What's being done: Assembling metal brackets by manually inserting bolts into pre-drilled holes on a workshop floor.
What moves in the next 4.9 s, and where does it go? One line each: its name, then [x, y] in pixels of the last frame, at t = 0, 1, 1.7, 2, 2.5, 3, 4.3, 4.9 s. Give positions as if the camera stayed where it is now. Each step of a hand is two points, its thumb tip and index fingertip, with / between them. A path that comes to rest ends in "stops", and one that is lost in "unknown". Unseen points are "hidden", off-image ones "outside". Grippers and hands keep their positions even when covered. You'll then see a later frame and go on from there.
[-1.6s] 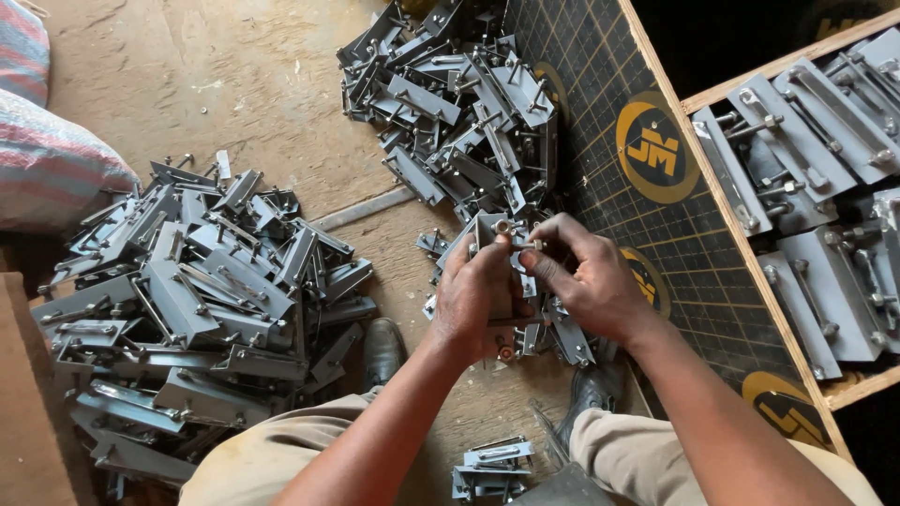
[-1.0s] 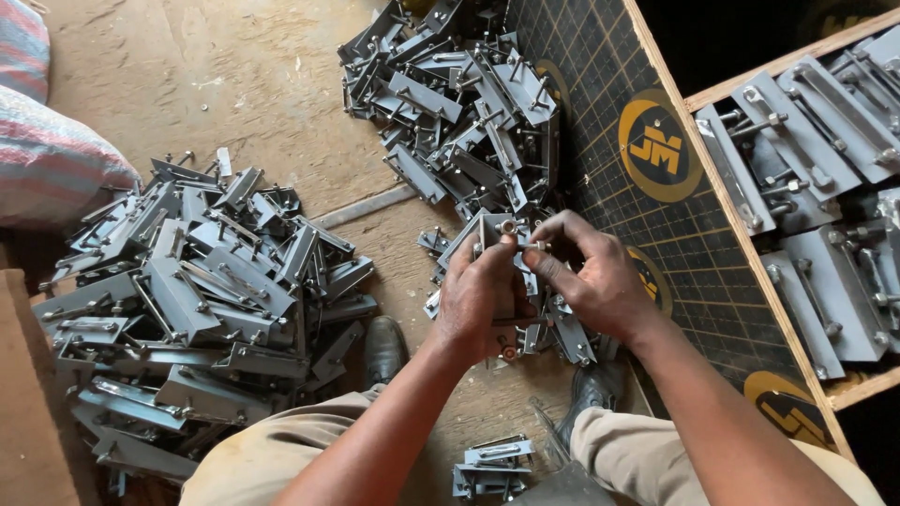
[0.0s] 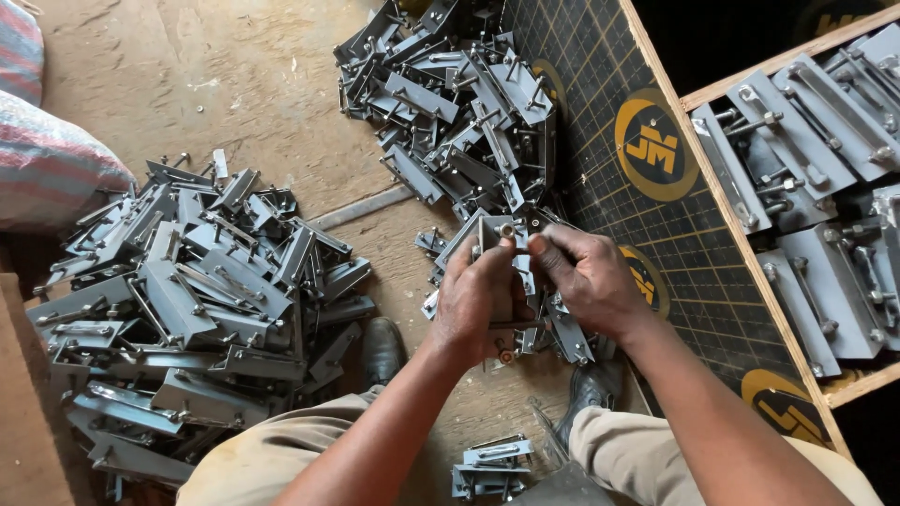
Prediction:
gray metal angle bracket: [498, 287] [478, 284] stops
long steel bolt: [523, 250] [475, 224] [475, 222] [470, 222] [474, 224] [474, 222] [476, 228] [483, 226]
left hand: [509, 240]/[513, 251] [460, 226]/[480, 245] [458, 226]/[472, 239] [457, 222]/[472, 237] [459, 222]/[474, 238] [457, 222]/[473, 238] [463, 224]/[477, 240] [467, 225]/[473, 243]
right hand: [529, 240]/[532, 265] [515, 294]/[526, 308] [519, 283]/[528, 295] [510, 292]/[514, 284] [515, 275]/[528, 300] [506, 292]/[520, 291] [512, 286]/[527, 297] [510, 268]/[535, 305]

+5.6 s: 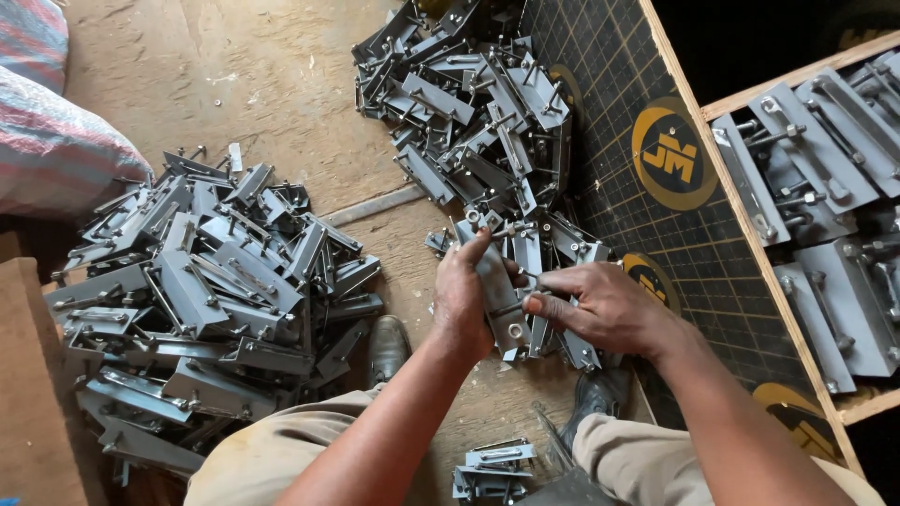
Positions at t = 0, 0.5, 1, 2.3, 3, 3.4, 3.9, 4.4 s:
gray metal angle bracket: [495, 288] [484, 271] [512, 278] [537, 297] [541, 304] [540, 312] stops
long steel bolt: [503, 232] [518, 243] [545, 251] hidden hidden hidden hidden hidden
left hand: [483, 231]/[488, 247] [508, 245]/[489, 244] [520, 288]/[493, 242] [529, 245]/[537, 256] [526, 234]/[537, 252] [528, 239]/[541, 252] [526, 240]/[538, 253] [519, 237]/[532, 254]
right hand: [526, 298]/[541, 309] [552, 264]/[556, 264] [567, 238]/[557, 258] [576, 235]/[563, 255] [580, 232]/[568, 278] [575, 235]/[576, 282] [571, 236]/[567, 280] [568, 237]/[556, 266]

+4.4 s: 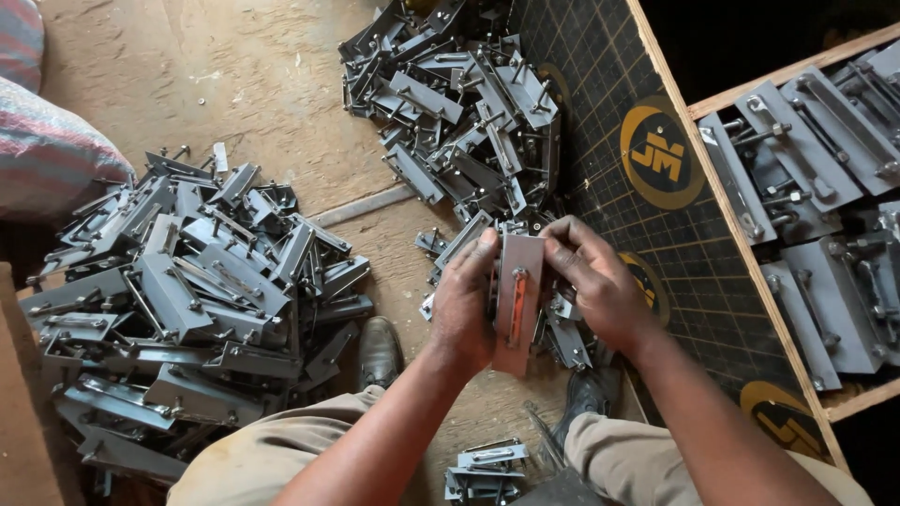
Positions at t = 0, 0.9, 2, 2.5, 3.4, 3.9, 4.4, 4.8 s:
gray metal angle bracket: [517, 302] [515, 302] [516, 303] [502, 299] [470, 261] stops
left hand: [501, 231]/[515, 249] [505, 231]/[516, 247] [505, 230]/[514, 250] [492, 221]/[511, 242] [456, 211]/[446, 234] stops
right hand: [551, 231]/[539, 260] [551, 231]/[531, 259] [554, 227]/[540, 268] [549, 226]/[538, 265] [513, 307]/[508, 305] [515, 292]/[518, 312] [512, 299]/[522, 325] [513, 300]/[521, 320]

